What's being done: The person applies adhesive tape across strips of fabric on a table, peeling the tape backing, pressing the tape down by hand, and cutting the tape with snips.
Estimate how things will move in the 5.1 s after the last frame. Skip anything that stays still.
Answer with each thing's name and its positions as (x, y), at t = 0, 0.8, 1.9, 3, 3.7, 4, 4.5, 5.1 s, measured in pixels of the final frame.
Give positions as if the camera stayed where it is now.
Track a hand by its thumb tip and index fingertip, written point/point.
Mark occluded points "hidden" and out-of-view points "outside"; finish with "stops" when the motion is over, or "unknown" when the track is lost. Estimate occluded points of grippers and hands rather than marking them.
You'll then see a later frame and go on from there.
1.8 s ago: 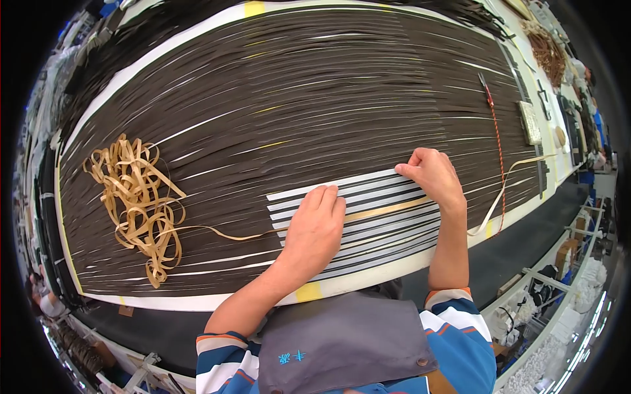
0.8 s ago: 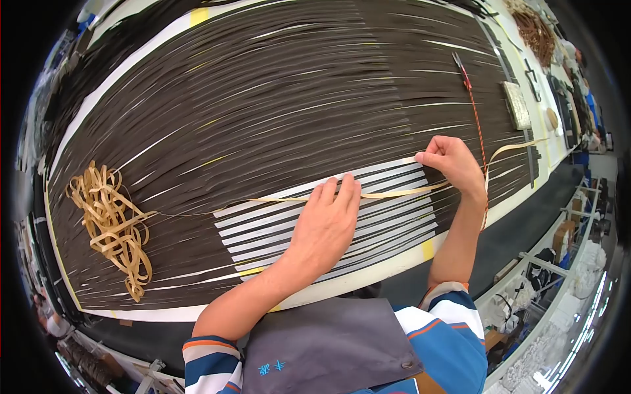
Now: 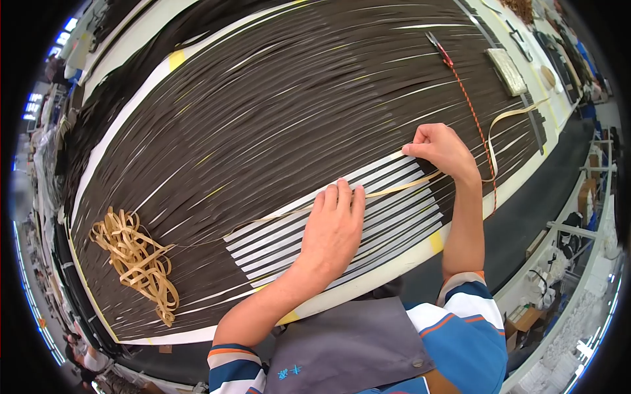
short curled strip of tan backing paper: (400, 154) (421, 143) (430, 137) (431, 137) (450, 134) stops
left hand: (349, 216)/(355, 186) (371, 201)/(385, 172) (373, 201)/(384, 172) (405, 183)/(416, 158) (395, 196)/(406, 169) (341, 223)/(353, 190) (332, 232)/(333, 201) (330, 235)/(329, 205)
right hand: (407, 150)/(422, 154) (434, 135)/(446, 141) (444, 126)/(455, 132) (444, 126)/(454, 130) (459, 103)/(467, 106) (443, 59)/(450, 54) (448, 49)/(452, 48) (458, 48)/(459, 54)

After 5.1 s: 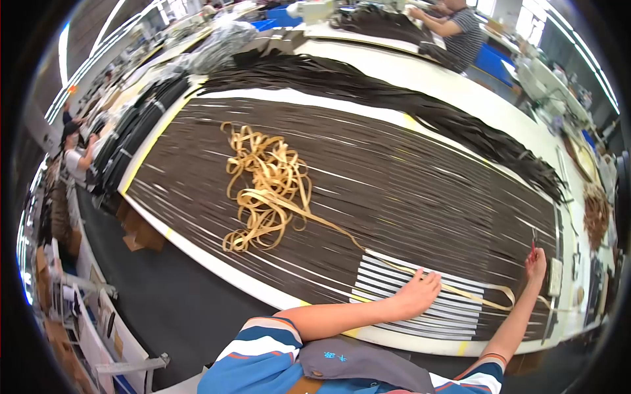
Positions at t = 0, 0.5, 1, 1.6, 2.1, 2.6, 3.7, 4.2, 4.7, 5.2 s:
red-handled snips on a cord: (533, 246) (560, 270) (552, 290) (531, 301) (490, 301) (486, 298) (483, 294) (483, 295) (484, 294) (493, 287)
right hand: (537, 248)/(535, 252) (562, 283)/(556, 281) (552, 305)/(549, 297) (536, 302)/(531, 290) (490, 307)/(488, 306) (488, 303)/(487, 307) (484, 298)/(485, 303) (484, 298)/(485, 304) (485, 297)/(485, 303) (493, 292)/(495, 298)

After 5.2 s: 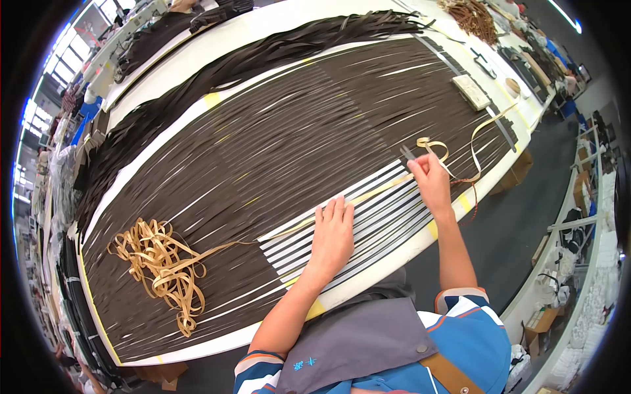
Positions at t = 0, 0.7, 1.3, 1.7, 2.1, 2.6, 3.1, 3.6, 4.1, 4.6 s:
red-handled snips on a cord: (409, 156) (422, 97) stops
long adhesive tape with tan backing: (380, 189) (380, 189) (380, 189) (380, 189) (380, 189) (380, 189) (421, 179) (300, 200) (285, 204) (337, 157)
short curled strip of tan backing paper: (432, 146) (432, 146) (410, 140) (405, 158) (416, 144) (410, 143) (426, 150) (411, 142) (393, 134) (232, 244)
left hand: (343, 227)/(348, 206) (343, 228)/(349, 205) (349, 227)/(355, 205) (390, 194)/(388, 162) (433, 181)/(431, 170) (420, 153)/(424, 160) (413, 163)/(412, 154) (428, 163)/(422, 152) (383, 169)/(382, 169) (187, 268)/(194, 260)
right hand: (410, 163)/(419, 165) (436, 108)/(444, 108) (421, 139)/(424, 141) (412, 160)/(413, 162) (416, 146)/(420, 151) (412, 153)/(414, 153) (421, 143)/(413, 147) (399, 142)/(388, 136) (400, 152)/(392, 139) (400, 159)/(409, 163)

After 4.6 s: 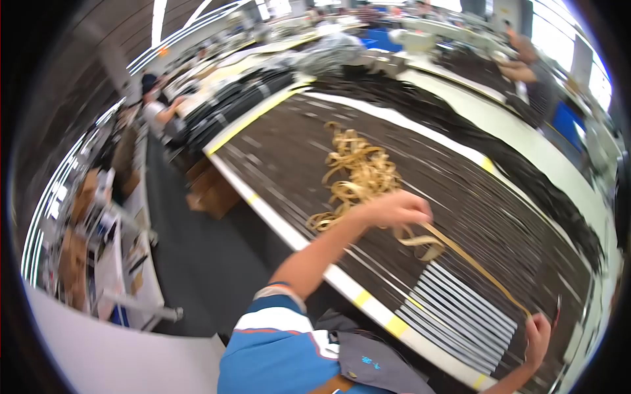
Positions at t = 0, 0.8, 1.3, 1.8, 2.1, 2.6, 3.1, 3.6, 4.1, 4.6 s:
long adhesive tape with tan backing: (498, 285) (469, 272) (467, 274) (465, 275) (467, 276) (464, 281) (474, 275) (476, 274) (456, 320) (456, 320)
short curled strip of tan backing paper: (422, 243) (311, 184) (317, 177) stops
left hand: (427, 220)/(427, 223) (303, 143)/(297, 148) (389, 285)/(385, 296) (351, 317)/(351, 315) (345, 295)/(347, 292) (326, 295)/(327, 295) (311, 294)/(310, 296) (335, 305)/(334, 306) (341, 313)/(342, 312) (339, 308)/(341, 309)
right hand: (529, 320)/(529, 327) (502, 291)/(501, 296) (496, 292)/(495, 298) (494, 293)/(495, 300) (495, 294)/(494, 299) (494, 295)/(495, 300) (497, 289)/(496, 297) (497, 290)/(495, 295) (500, 322)/(508, 311) (429, 360)/(423, 360)

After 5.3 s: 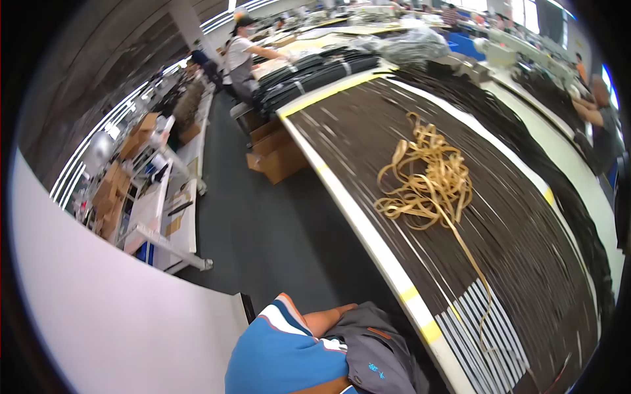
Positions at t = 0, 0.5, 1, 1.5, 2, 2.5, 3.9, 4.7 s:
long adhesive tape with tan backing: (483, 340) (483, 340) (483, 340) (483, 340) (484, 348) (486, 303) (495, 305) (479, 318)
left hand: (364, 311)/(365, 311) (366, 310)/(367, 308) (421, 331)/(423, 335) (458, 328)/(458, 328) (487, 342)/(494, 340) (483, 265)/(479, 266) (504, 298)/(501, 305) (486, 309)/(483, 316)
right hand: (434, 377)/(428, 377) (439, 392)/(434, 393) (442, 371)/(442, 373) (508, 349)/(511, 348) (499, 352)/(502, 351) (508, 328)/(509, 329) (503, 303)/(508, 304) (492, 321)/(496, 323)

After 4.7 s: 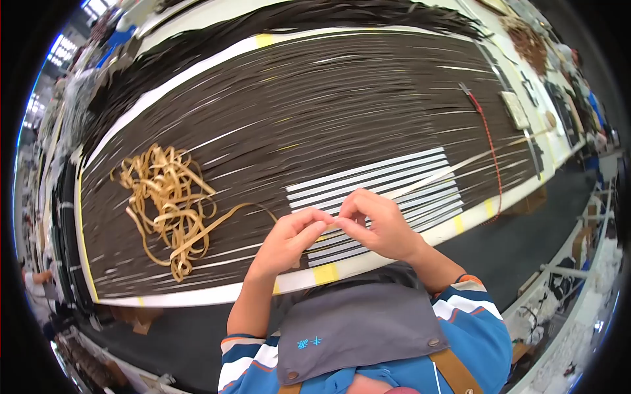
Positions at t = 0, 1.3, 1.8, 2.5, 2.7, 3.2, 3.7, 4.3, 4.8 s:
long adhesive tape with tan backing: (334, 220) (287, 247) (307, 233) (310, 240) (316, 241) (303, 180) stops
left hand: (322, 226)/(330, 228) (292, 251)/(288, 245) (298, 244)/(294, 230) (287, 249)/(279, 253) (292, 245)/(285, 251) (266, 187)/(264, 186) (273, 183)/(274, 181) (272, 184)/(274, 181) (273, 188)/(280, 181)
right hand: (342, 225)/(348, 220) (297, 253)/(299, 251) (299, 234)/(296, 233) (307, 245)/(314, 239) (310, 242)/(316, 238) (303, 177)/(312, 181) (300, 173)/(312, 177) (298, 174)/(311, 178) unknown

